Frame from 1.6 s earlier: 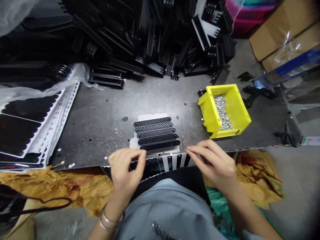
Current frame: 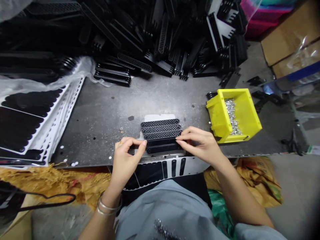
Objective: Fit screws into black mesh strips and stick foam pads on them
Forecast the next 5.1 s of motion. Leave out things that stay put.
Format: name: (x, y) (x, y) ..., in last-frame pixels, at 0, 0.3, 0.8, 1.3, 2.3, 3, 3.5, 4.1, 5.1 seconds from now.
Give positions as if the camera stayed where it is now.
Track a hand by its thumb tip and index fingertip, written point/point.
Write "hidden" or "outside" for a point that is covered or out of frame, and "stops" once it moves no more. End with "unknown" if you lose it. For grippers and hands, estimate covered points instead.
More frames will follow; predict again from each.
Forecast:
black foam pad: (182, 167) (182, 167) (207, 168) (159, 137) (160, 138) (163, 151) (161, 138) stops
left hand: (145, 143)/(143, 148) (147, 147)/(146, 150) (174, 171)/(183, 167) (140, 138)/(143, 137) (143, 137)/(144, 140) (142, 147)/(144, 144) (143, 137)/(145, 140) (143, 136)/(145, 139) (163, 164)/(167, 163)
right hand: (181, 142)/(177, 141) (189, 148)/(183, 143) (210, 169)/(210, 163) (154, 141)/(151, 141) (174, 137)/(167, 132) (163, 158)/(154, 155) (156, 141)/(150, 139) (156, 142)/(150, 141) (181, 164)/(174, 158)

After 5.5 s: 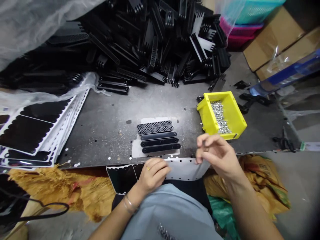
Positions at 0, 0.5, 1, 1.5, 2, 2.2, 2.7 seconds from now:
black foam pad: (187, 159) (153, 133) (152, 133) (153, 131) stops
black foam pad: hidden (162, 169) (162, 169) (162, 169) (162, 169) (163, 170) (177, 136)
left hand: (163, 167)/(170, 168) (136, 132)/(138, 134) (136, 131)/(138, 134) (138, 132)/(139, 135) (137, 133)/(137, 135) (150, 159)/(152, 159) (150, 157)/(153, 155)
right hand: (198, 153)/(195, 147) (144, 134)/(142, 136) (145, 134)/(143, 136) (158, 132)/(155, 130) (172, 135)/(166, 132) (167, 165)/(161, 160) (173, 141)/(169, 132)

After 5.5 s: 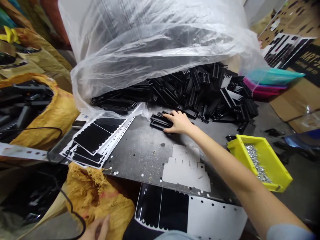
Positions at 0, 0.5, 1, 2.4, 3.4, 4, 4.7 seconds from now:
bunch of black mesh strips: (163, 122) (190, 157) (192, 164) (193, 169) (191, 167) (189, 166) (191, 163)
right hand: (165, 131)/(163, 116) (195, 174)/(194, 162) (205, 184)/(199, 179) (209, 194)/(201, 186) (217, 154)/(213, 147) (228, 150)/(228, 138) (256, 164)/(252, 159)

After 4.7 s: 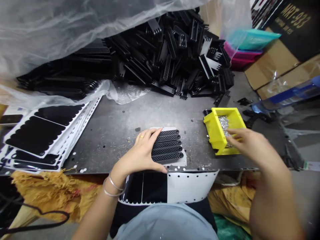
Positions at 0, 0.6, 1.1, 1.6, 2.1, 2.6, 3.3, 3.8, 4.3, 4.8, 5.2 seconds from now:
pinch of small silver screws: hidden hidden (218, 128) (162, 141) stops
left hand: (166, 168)/(164, 128) (163, 158)/(159, 129) (162, 162)/(152, 131) (163, 156)/(161, 134) (154, 136)/(156, 136) (147, 143)/(152, 137) (145, 146)/(152, 137) (146, 144)/(152, 137) (156, 145)/(162, 142) (156, 145)/(158, 143) (153, 144)/(156, 142)
right hand: (226, 135)/(222, 131) (219, 143)/(214, 141) (212, 131)/(210, 131) (173, 149)/(166, 146) (169, 140)/(167, 140) (180, 141)/(174, 133) (180, 140)/(175, 133) (183, 138)/(175, 134) (177, 137)/(175, 137) (182, 143)/(177, 138) (171, 146)/(169, 144)

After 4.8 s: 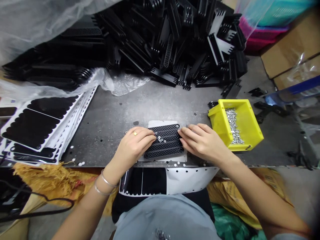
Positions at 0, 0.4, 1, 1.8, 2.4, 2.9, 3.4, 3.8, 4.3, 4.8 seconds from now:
left hand: (154, 141)/(157, 139) (150, 140)/(154, 137) (146, 145)/(151, 140) (146, 147)/(150, 146) (157, 159)/(154, 138) (153, 138)/(156, 137) (147, 148)/(149, 149) (146, 156)/(151, 151) (147, 160)/(150, 151) (145, 158)/(152, 150)
right hand: (182, 139)/(178, 133) (170, 141)/(168, 140) (183, 147)/(177, 140) (186, 148)/(183, 143) (171, 144)/(168, 140) (186, 150)/(184, 148) (184, 154)/(183, 151) (184, 157)/(183, 153) (160, 143)/(159, 142) (151, 165)/(149, 162)

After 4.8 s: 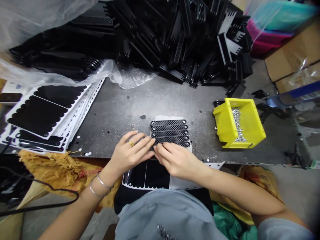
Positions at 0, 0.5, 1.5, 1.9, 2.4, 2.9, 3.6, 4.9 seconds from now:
white backing sheet with black foam pads: (170, 176) (170, 175) (183, 176) (184, 174) (183, 169) (180, 168) stops
black foam pad: hidden (170, 176) (186, 181) (186, 176) (175, 157) (168, 148) (170, 147) (163, 148)
black foam pad: hidden hidden hidden hidden hidden hidden (181, 164) (166, 141)
left hand: (153, 150)/(160, 142) (162, 172)/(164, 163) (183, 168)/(185, 173) (178, 161)/(179, 167) (164, 155)/(164, 153) (151, 146)/(152, 150) (154, 149)/(153, 152) (149, 140)/(151, 141)
right hand: (159, 157)/(156, 154) (184, 155)/(178, 153) (197, 178)/(193, 172) (196, 173)/(191, 165) (186, 156)/(181, 147) (161, 152)/(157, 149) (192, 149)/(187, 144) (161, 144)/(156, 143)

